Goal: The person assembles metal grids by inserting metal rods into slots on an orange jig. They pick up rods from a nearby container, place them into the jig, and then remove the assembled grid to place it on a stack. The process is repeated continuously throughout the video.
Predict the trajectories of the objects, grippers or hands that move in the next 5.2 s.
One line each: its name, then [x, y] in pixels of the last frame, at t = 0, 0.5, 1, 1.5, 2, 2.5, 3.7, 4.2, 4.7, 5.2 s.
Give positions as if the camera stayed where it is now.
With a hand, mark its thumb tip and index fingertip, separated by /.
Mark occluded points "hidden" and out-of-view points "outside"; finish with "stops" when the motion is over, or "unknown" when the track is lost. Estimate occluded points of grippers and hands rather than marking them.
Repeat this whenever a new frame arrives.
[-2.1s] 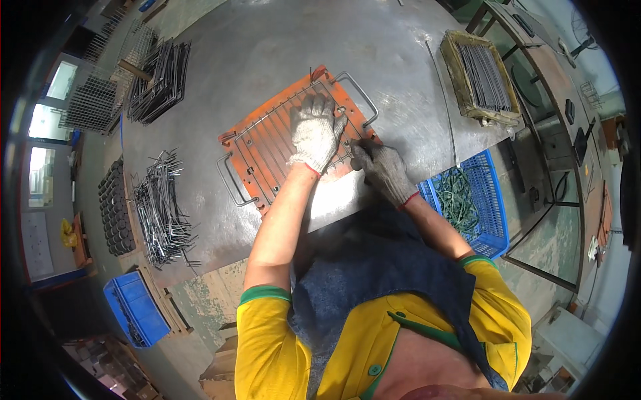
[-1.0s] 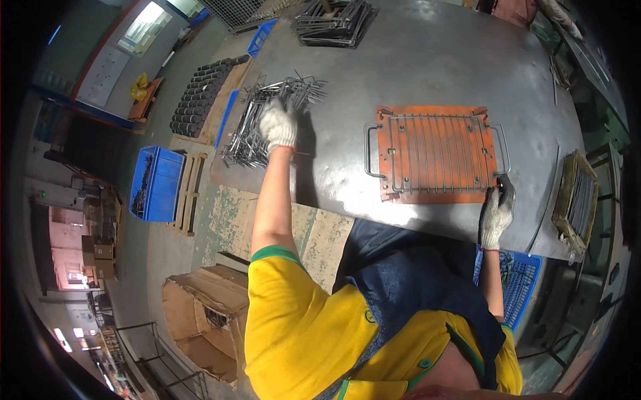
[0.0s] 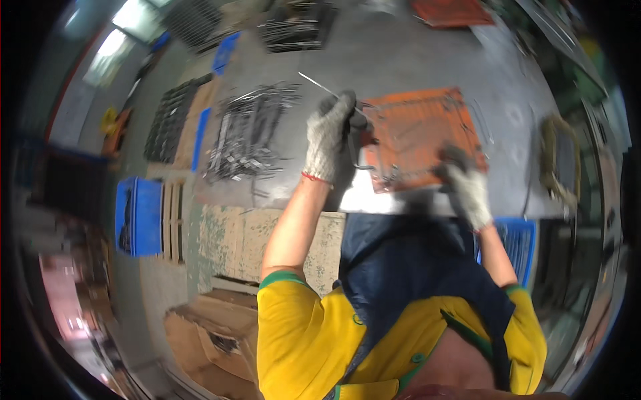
orange jig with wire grid: [421, 138] [421, 138] [421, 138] [422, 135] [426, 141] [414, 140] [483, 81] stops
bent metal rod: [339, 98] [386, 136] [380, 139] hidden hidden hidden hidden hidden hidden hidden
left hand: [351, 95]/[357, 100] [392, 138]/[384, 137] [386, 145]/[382, 131] [390, 145]/[386, 131] [383, 121]/[376, 109] [345, 150]/[349, 164] [368, 106]/[362, 98] stops
right hand: [447, 168]/[445, 154] [403, 190]/[395, 174] [379, 188]/[382, 180] [380, 180]/[381, 178] [387, 180]/[380, 177] [501, 177]/[499, 171] [482, 149]/[482, 147] stops

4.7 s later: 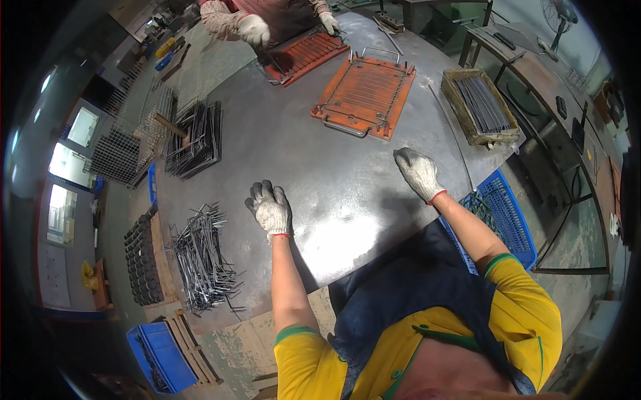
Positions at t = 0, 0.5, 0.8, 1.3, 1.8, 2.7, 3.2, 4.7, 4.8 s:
orange jig with metal clamps: [303, 56] [303, 56] [303, 56] [303, 56] [276, 126] [317, 192] [317, 190] [330, 180] [329, 181]
bundle of straight metal rods: hidden hidden hidden hidden hidden hidden [476, 105] [473, 101] [462, 103]
left hand: [276, 189]/[270, 184] [276, 189]/[270, 185] [276, 189]/[270, 185] [276, 184]/[268, 183] [273, 155]/[249, 168] [271, 242]/[267, 238] [268, 233]/[260, 226] [274, 203]/[252, 192] [284, 196]/[258, 183]
right hand: [398, 159]/[399, 156] [399, 158]/[398, 155] [399, 159]/[399, 155] [399, 158]/[399, 154] [401, 159]/[400, 154] [466, 106]/[466, 106] [471, 102]/[472, 102] [466, 93]/[457, 94] [454, 101]/[446, 102]

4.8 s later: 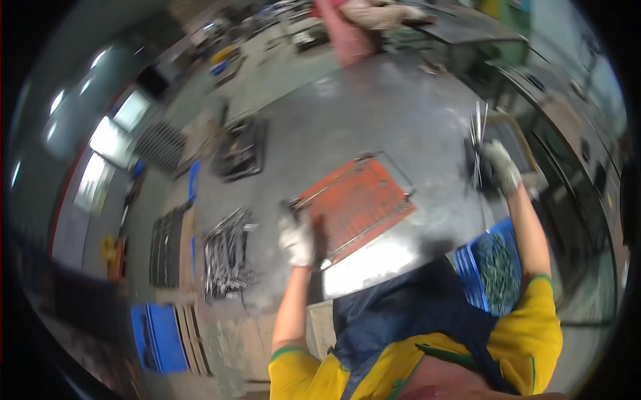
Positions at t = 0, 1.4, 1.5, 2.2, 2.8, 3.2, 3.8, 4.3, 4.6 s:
bundle of straight metal rods: [479, 145] [376, 240] [375, 242] [378, 249] [361, 210] [360, 195] [368, 203] [349, 213] [343, 215]
left hand: [310, 216]/[289, 201] [382, 245]/[385, 239] [384, 248]/[385, 241] [387, 252]/[389, 242] [361, 199]/[371, 201] [359, 188]/[363, 196] [371, 190]/[366, 178] [355, 209]/[351, 194] [355, 221]/[353, 200]
right hand: [472, 142]/[465, 143] [375, 257]/[370, 243] [377, 258]/[373, 246] [379, 259]/[377, 246] [371, 234]/[367, 239] [370, 225]/[362, 221] [398, 175]/[401, 168] [400, 186]/[400, 177] [400, 179]/[402, 176]

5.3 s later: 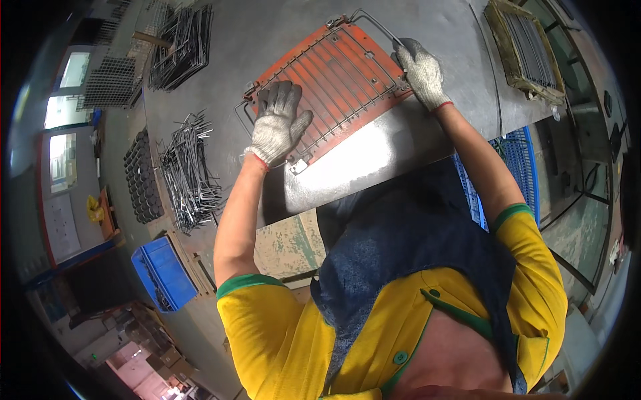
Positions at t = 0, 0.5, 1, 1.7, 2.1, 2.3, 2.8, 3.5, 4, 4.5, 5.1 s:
orange jig with metal clamps: [329, 93] [337, 104] [334, 106] [336, 107] [339, 105] [339, 105] [339, 105] [339, 105] [340, 105] [344, 103] [338, 106]
bundle of straight metal rods: [322, 96] [337, 106] stops
bent metal rod: hidden hidden hidden [171, 171] [180, 138] [307, 93] [381, 76] hidden hidden hidden hidden
bent metal rod: hidden hidden hidden hidden hidden hidden hidden hidden hidden [156, 167] [291, 132]
left hand: [311, 115]/[300, 85] [284, 116]/[270, 100] [189, 164]/[185, 173] [182, 170]/[178, 176] [175, 134]/[182, 128] [302, 89]/[312, 86] [381, 76]/[368, 74] [386, 79]/[372, 63] [178, 166]/[175, 170] [161, 171]/[165, 176] [294, 127]/[299, 130]
right hand: [399, 48]/[398, 44] [422, 68]/[421, 61] [424, 68]/[423, 61] [420, 67]/[419, 61] [448, 62]/[445, 50] [415, 108]/[407, 94] [409, 103]/[404, 105] [423, 89]/[424, 74] [427, 88]/[423, 74] [432, 83]/[428, 72] [333, 152]/[329, 149]

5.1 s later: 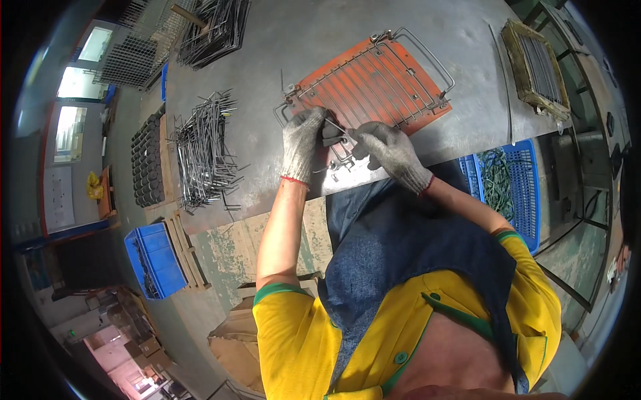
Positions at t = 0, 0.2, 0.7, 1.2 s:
bent metal rod: [320, 116] [325, 113] [323, 129] hidden
left hand: [324, 111]/[328, 116] [329, 116]/[321, 114] [332, 125]/[325, 111] [333, 126]/[325, 110]
right hand: [359, 140]/[354, 137] [352, 155]/[348, 144] [352, 165]/[349, 156] [342, 162]/[342, 151]

